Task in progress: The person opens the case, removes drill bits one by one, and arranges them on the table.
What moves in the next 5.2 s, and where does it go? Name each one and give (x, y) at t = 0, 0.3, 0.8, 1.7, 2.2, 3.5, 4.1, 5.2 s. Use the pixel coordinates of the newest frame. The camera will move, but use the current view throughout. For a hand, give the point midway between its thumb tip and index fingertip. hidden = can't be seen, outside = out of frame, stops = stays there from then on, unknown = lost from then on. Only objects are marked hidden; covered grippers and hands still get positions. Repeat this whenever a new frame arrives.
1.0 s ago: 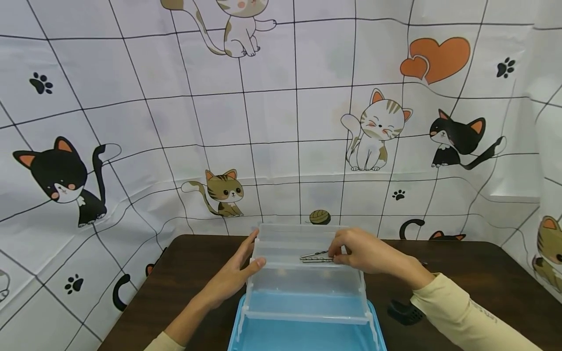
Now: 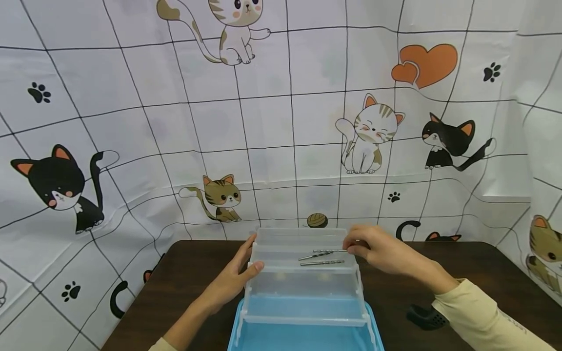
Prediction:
silver drill bit: (330, 251) (353, 244) (389, 249) (399, 267) stops
right hand: (342, 250) (363, 246) (397, 252) (406, 267) (407, 265) (399, 260) (365, 245) (331, 261)

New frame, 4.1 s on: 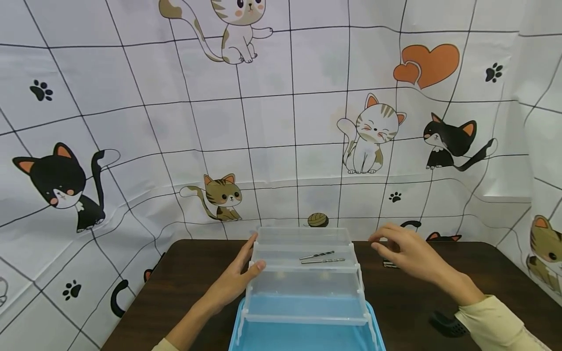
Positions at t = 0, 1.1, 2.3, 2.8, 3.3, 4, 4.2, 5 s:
silver drill bit: (322, 261) (321, 261) (328, 256) (354, 245) (387, 252) (404, 270) stops
right hand: (366, 245) (332, 260) (340, 253) (370, 247) (400, 255) (414, 271) stops

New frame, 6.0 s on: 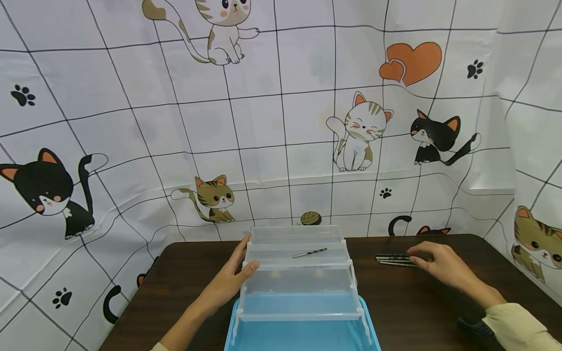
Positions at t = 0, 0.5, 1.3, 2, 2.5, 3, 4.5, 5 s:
black and silver drill bit: (310, 253) (310, 253) (310, 253) (311, 254) (316, 255) (318, 254) (387, 250) (393, 264)
right hand: (403, 255) (379, 245) (331, 243) (314, 255) (324, 256) (326, 253) (396, 251) (399, 264)

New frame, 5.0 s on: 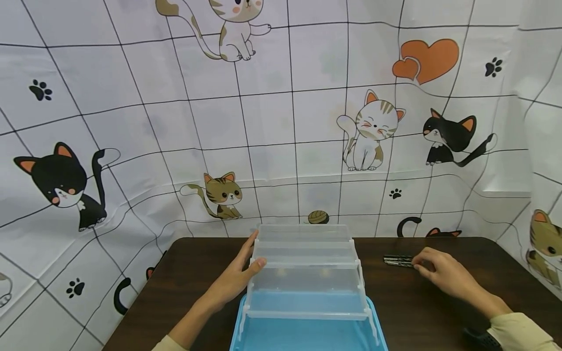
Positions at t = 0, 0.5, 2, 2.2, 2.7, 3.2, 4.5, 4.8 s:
small black drill bit: hidden hidden hidden hidden hidden (321, 261) (330, 242) (352, 239)
right hand: (408, 266) (409, 268) (375, 233) (358, 233) (328, 254) (324, 257) (343, 240) (365, 240)

